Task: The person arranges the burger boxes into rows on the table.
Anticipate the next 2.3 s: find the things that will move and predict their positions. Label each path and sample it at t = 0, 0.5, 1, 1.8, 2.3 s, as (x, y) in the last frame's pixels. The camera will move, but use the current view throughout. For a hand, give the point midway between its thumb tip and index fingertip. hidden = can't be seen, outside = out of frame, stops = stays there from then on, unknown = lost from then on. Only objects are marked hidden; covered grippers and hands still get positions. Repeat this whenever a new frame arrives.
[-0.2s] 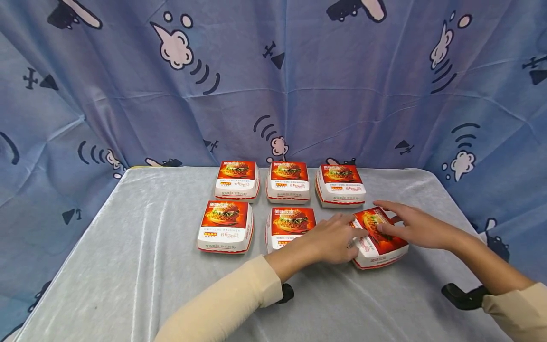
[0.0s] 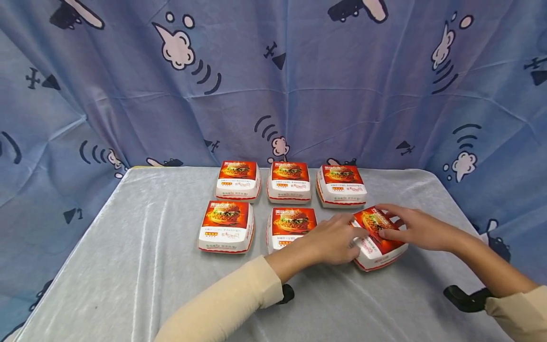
red and white burger box: (376, 237) (371, 238) (370, 236) (366, 236) (362, 235)

